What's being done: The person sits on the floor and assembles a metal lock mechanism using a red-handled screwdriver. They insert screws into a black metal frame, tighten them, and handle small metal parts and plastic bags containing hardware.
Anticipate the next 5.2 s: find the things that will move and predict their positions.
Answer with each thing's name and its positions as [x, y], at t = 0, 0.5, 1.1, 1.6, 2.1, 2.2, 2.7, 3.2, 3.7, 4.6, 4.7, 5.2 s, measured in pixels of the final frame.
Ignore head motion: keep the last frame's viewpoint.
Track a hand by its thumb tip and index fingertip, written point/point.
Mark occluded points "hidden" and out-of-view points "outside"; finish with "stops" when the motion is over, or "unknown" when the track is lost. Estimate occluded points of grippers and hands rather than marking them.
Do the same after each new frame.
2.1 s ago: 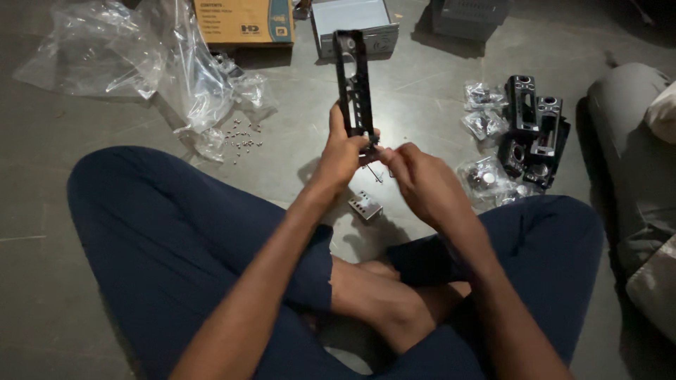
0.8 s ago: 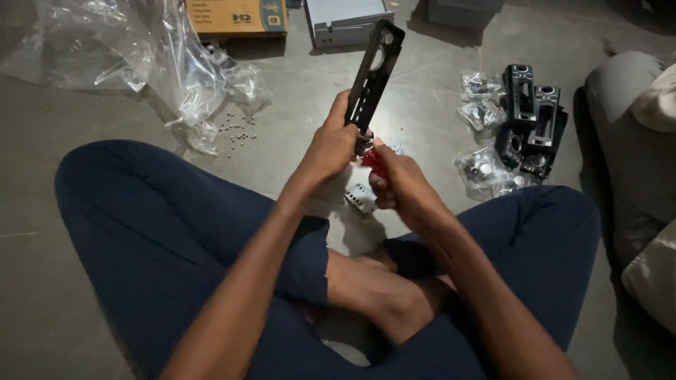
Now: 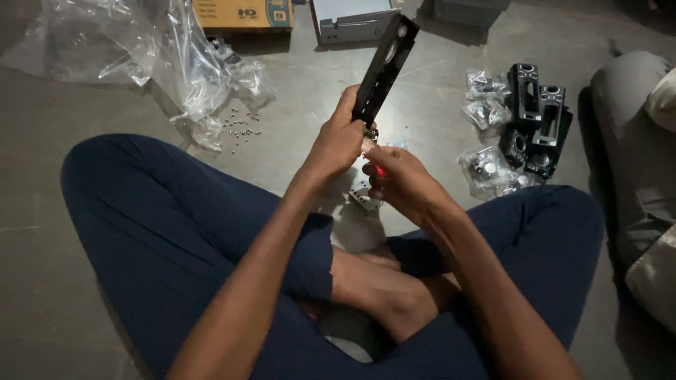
black faceplate frame: [382, 74] [384, 75] [366, 72] [370, 73] [380, 82] [375, 68] [378, 63] [374, 63] [391, 70] [311, 53] [312, 43] [291, 68]
red-handled screwdriver: [377, 169] [377, 157] [377, 142] [387, 150] [376, 156] [384, 154] [377, 138] [386, 143] [367, 147] [408, 187] [409, 189] [434, 195]
left hand: [356, 127]/[367, 93] [356, 124]/[366, 93] [348, 122]/[357, 93] [351, 122]/[358, 91] [349, 122]/[358, 95] [349, 121]/[357, 94] [349, 115]/[358, 87] [360, 112]/[363, 96] [362, 114]/[368, 101] [306, 74]/[326, 83] [314, 72]/[325, 79] [329, 74]/[322, 87]
right hand: [369, 147]/[368, 161] [371, 142]/[367, 169] [364, 149]/[382, 152] [366, 148]/[376, 158] [370, 137]/[359, 165] [376, 138]/[363, 163] [356, 147]/[376, 148] [364, 142]/[375, 145] [373, 134]/[361, 162] [403, 197]/[415, 187] [407, 202]/[418, 187] [358, 160]/[347, 143]

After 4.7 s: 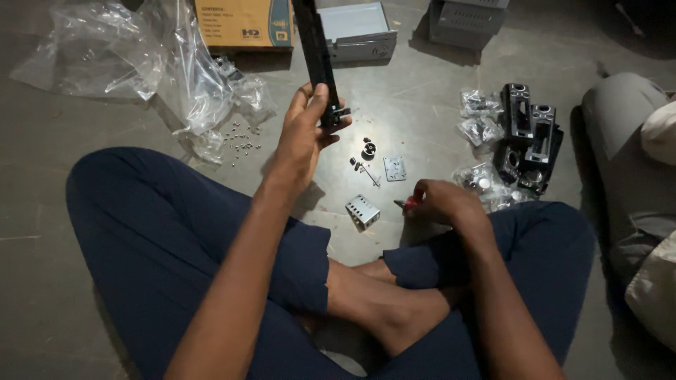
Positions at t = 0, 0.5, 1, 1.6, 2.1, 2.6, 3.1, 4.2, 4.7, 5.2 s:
black faceplate frame: [318, 61] [298, 85] [297, 81] [316, 88] [322, 92] [324, 94] [332, 99] [336, 102] stops
red-handled screwdriver: [410, 203] [426, 212] stops
small round button: hidden hidden [372, 151] [398, 128] [397, 129] [385, 136] [385, 135] hidden hidden hidden
left hand: [319, 89]/[329, 96] [334, 92]/[327, 103] [327, 85]/[340, 93] [343, 96]/[352, 103] [350, 100]/[360, 108] [352, 102]/[360, 110] [360, 107]/[368, 115] [365, 113]/[373, 121] [366, 111]/[372, 126] [370, 117]/[376, 132]
right hand: [407, 215]/[418, 200] [360, 173]/[349, 156] [367, 153]/[371, 143] [398, 135]/[400, 122] [403, 136]/[401, 118] [393, 141]/[392, 129] [389, 142]/[395, 124] [381, 146]/[386, 132] [382, 146]/[383, 134] [384, 148]/[384, 141]

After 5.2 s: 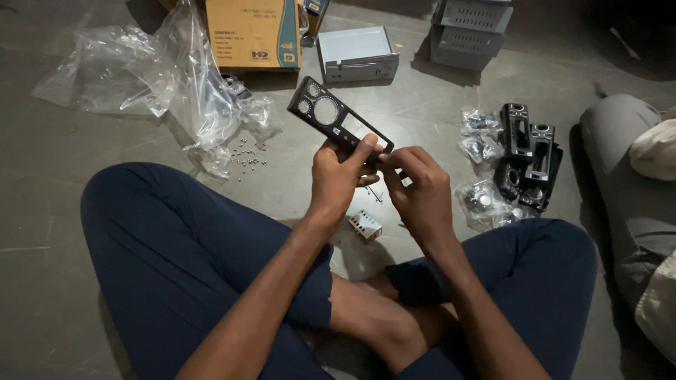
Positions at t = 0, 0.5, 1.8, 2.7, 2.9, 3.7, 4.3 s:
black faceplate frame: [340, 122] [330, 129] [351, 124] [275, 127] [279, 133] stops
small flat silver plate: hidden hidden hidden [392, 183] [398, 183] [403, 185] [407, 186]
left hand: [372, 134]/[378, 148] [357, 139]/[365, 155] [370, 129]/[346, 130] [288, 148]/[259, 138] [324, 154]/[325, 147] [346, 159]/[347, 157] [316, 159]/[312, 154]
right hand: [385, 164]/[385, 157] [367, 176]/[369, 172] [378, 173]/[388, 153] [400, 189]/[401, 172] [391, 194]/[391, 172] [378, 175]/[380, 164] [356, 157]/[348, 150]

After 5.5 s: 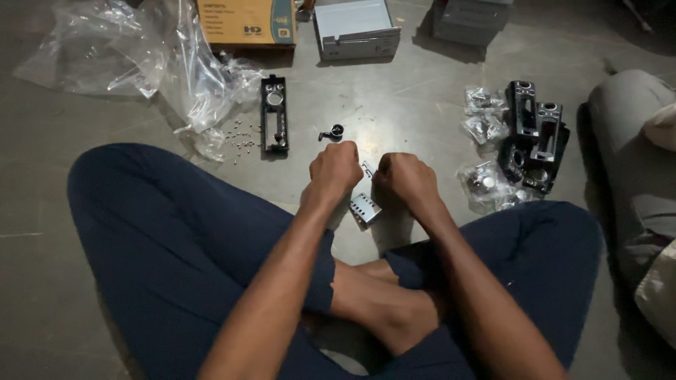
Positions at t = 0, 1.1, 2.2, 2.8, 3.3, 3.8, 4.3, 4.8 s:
small clear hardware bag: [483, 183] [483, 183] [483, 183] [483, 183] [483, 183] [474, 178] [414, 129] [380, 135]
left hand: [348, 162]/[353, 159] [355, 166]/[360, 161] [317, 140]/[320, 149] [320, 137]/[318, 137] [332, 129]/[329, 117] [348, 135]/[346, 132] [404, 141]/[384, 123] [389, 128]/[388, 134]
right hand: [378, 177]/[385, 172] [387, 175]/[397, 171] [382, 145]/[382, 142] [378, 147]/[379, 147] [422, 135]/[427, 134] [484, 164]/[487, 157] [429, 119]/[431, 119] [397, 131]/[398, 136]

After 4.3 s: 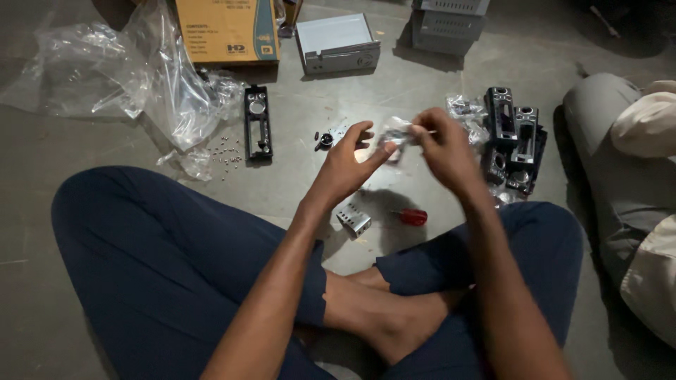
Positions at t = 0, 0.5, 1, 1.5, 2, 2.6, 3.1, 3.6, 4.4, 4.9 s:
red-handled screwdriver: [412, 216] [412, 216] [412, 216] [408, 192] [359, 142] [366, 135] [381, 140] [395, 144] [385, 152] [410, 153]
small clear hardware bag: [395, 138] [362, 146] [324, 141] [332, 142] [346, 145] [360, 142] [371, 151] [360, 159] [336, 153] [362, 157]
left hand: [389, 149]/[368, 133] [373, 138]/[373, 143] [321, 123]/[325, 125] [328, 118]/[334, 125] [342, 121]/[344, 128] [356, 132]/[357, 123] [358, 133]/[360, 129] [347, 128]/[349, 131] [290, 138]/[302, 137] [326, 133]/[329, 139]
right hand: [412, 127]/[413, 127] [381, 140]/[382, 144] [386, 135]/[388, 140] [399, 199]/[410, 189] [360, 147]/[364, 145] [363, 133]/[374, 139] [407, 121]/[412, 131] [374, 135]/[377, 137] [363, 146]/[369, 153] [393, 145]/[393, 153]

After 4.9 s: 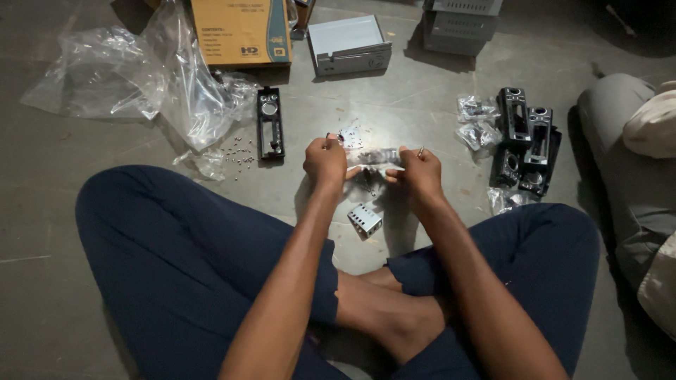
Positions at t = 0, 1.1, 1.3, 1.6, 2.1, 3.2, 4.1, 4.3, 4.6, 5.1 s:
red-handled screwdriver: [420, 154] [423, 158] [427, 158] [422, 143] [405, 153] [392, 154] [390, 140] [384, 143] [417, 134] [418, 140]
small clear hardware bag: [373, 158] [384, 142] [386, 138] [374, 140] [330, 129] [329, 140] [352, 122] [321, 116] [266, 95] hidden
small dark glossy plate: hidden [383, 148] [385, 160] [390, 152] [382, 160] [368, 172] [371, 163] [369, 169] [393, 156] [396, 154]
left hand: [337, 135]/[340, 142] [375, 139]/[366, 129] [368, 131]/[364, 136] [354, 124]/[354, 130] [327, 115]/[323, 121] [282, 115]/[290, 129] [347, 115]/[345, 130] [316, 107]/[320, 125] [268, 104]/[275, 116] [250, 93]/[177, 62]
right hand: [404, 147]/[404, 155] [419, 141]/[419, 145] [426, 130]/[424, 142] [397, 133]/[399, 134] [377, 157]/[383, 156] [368, 165]/[382, 169] [365, 142]/[379, 152] [355, 151]/[374, 160] [390, 134]/[398, 148] [399, 138]/[399, 146]

